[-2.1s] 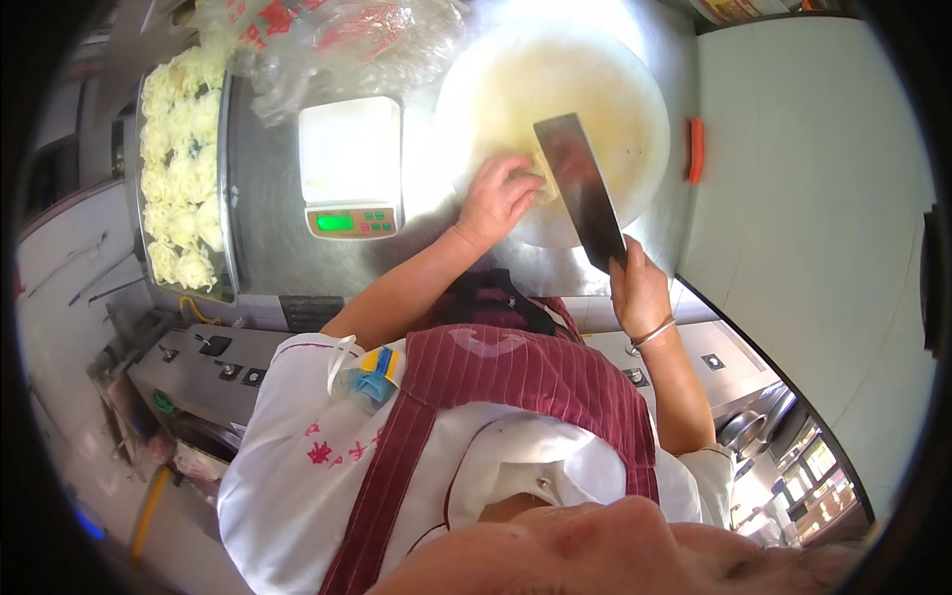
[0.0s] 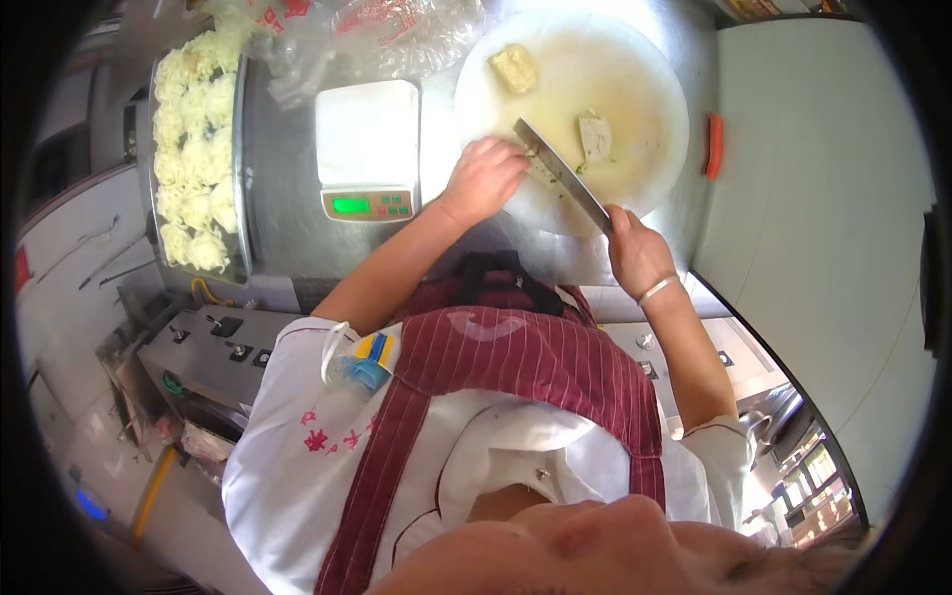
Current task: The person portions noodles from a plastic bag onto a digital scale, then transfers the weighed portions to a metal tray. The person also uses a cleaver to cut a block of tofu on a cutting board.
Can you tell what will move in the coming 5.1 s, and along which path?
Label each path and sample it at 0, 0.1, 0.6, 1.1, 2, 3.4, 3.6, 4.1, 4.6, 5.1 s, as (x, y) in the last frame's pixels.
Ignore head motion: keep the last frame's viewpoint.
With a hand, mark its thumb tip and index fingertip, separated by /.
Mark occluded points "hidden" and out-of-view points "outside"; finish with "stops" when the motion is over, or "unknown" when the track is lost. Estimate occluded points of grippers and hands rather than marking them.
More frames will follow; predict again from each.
steel cleaver with dark handle: (562, 174) (558, 165) (603, 172) (591, 176) (589, 156) (573, 152) (628, 152) (671, 150) (658, 159) (638, 148)
pale tofu pieces: (537, 165) (537, 165) (555, 160) (553, 157) (545, 156) (544, 159) (575, 154) (599, 171) stops
left hand: (515, 177)/(524, 166) (516, 177)/(526, 161) (545, 183)/(547, 150) (541, 178)/(544, 166) (531, 178)/(535, 160) (529, 178)/(534, 165) (559, 162)/(569, 147) (573, 133)/(611, 127) (598, 156)/(601, 132) (585, 154)/(589, 134)
right hand: (615, 234)/(609, 211) (609, 230)/(607, 206) (631, 244)/(637, 221) (619, 245)/(625, 222) (607, 227)/(617, 205) (597, 223)/(607, 203) (638, 223)/(649, 204) (659, 218)/(668, 207) (660, 231)/(670, 212) (643, 216)/(655, 197)

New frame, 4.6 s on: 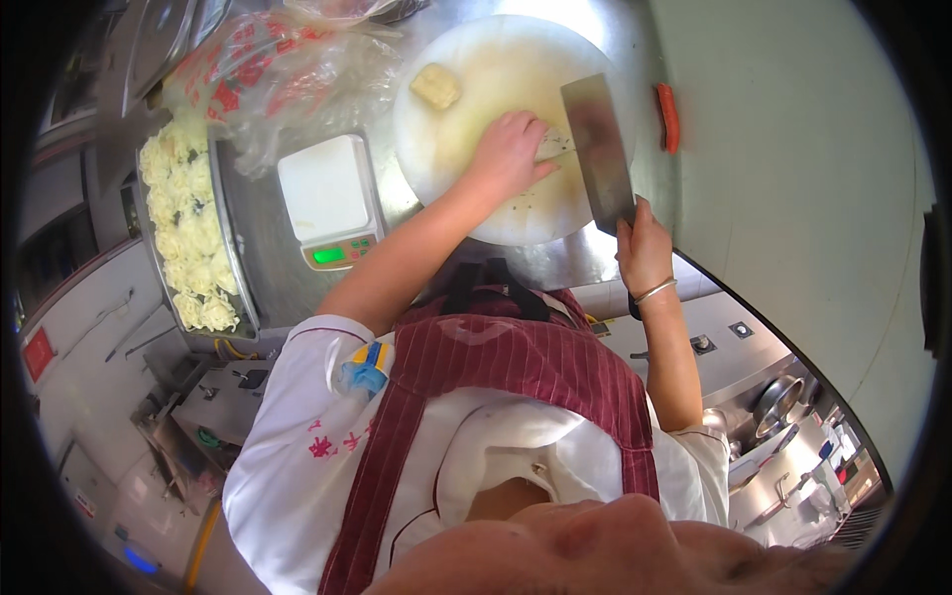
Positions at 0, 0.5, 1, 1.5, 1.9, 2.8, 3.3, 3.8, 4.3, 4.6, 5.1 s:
steel cleaver with dark handle: (598, 150) (576, 145) (562, 147) (588, 51) (562, 64) stops
pale tofu pieces: (511, 187) (511, 187) (511, 187) (519, 167) (518, 163) (286, 315) (207, 366) (192, 366) (182, 356) (181, 349) (168, 331)
pale tofu slices: (552, 144) (541, 147) (535, 150) (549, 137) (536, 154) (490, 192) (250, 305) (191, 284) (206, 266) (207, 266) (201, 277)
left hand: (547, 160)/(544, 136) (533, 162)/(532, 141) (530, 163)/(530, 143) (522, 199)/(513, 146) (527, 182)/(519, 140) (321, 215)/(333, 227) (228, 317)/(228, 314) (211, 335)/(212, 336) (197, 330)/(198, 331) (194, 324)/(195, 324) (175, 308)/(177, 306)
right hand: (623, 222)/(631, 200) (603, 210)/(612, 188) (595, 207)/(602, 187) (633, 119)/(630, 91) (545, 161)/(535, 128) (489, 174)/(470, 170) (233, 286)/(230, 292) (184, 284)/(190, 285) (209, 276)/(200, 268) (210, 277)/(199, 268) (187, 265)/(188, 250)

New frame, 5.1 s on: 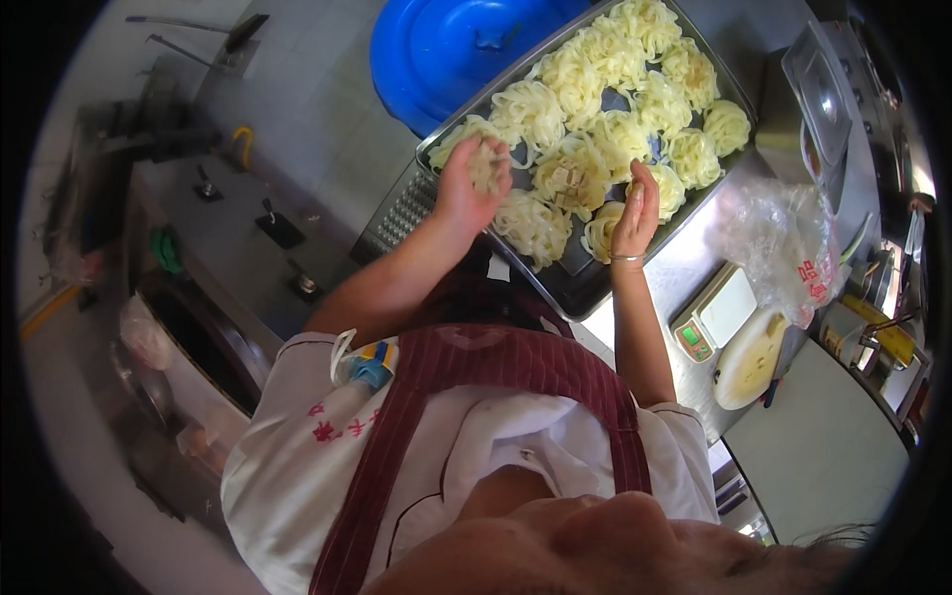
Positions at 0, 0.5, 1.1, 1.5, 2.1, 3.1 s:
pale tofu pieces: (485, 167) (526, 108) (541, 120) stops
left hand: (479, 135)/(493, 143) (550, 113)/(556, 91) (476, 56)/(498, 48) (521, 132)/(526, 107) (681, 290)/(686, 273) (645, 141)/(641, 124)
right hand: (634, 187)/(633, 168) (642, 218)/(627, 210) (639, 248)/(633, 239) (721, 360)/(733, 361) (755, 338)/(757, 340) (681, 299)/(679, 291)

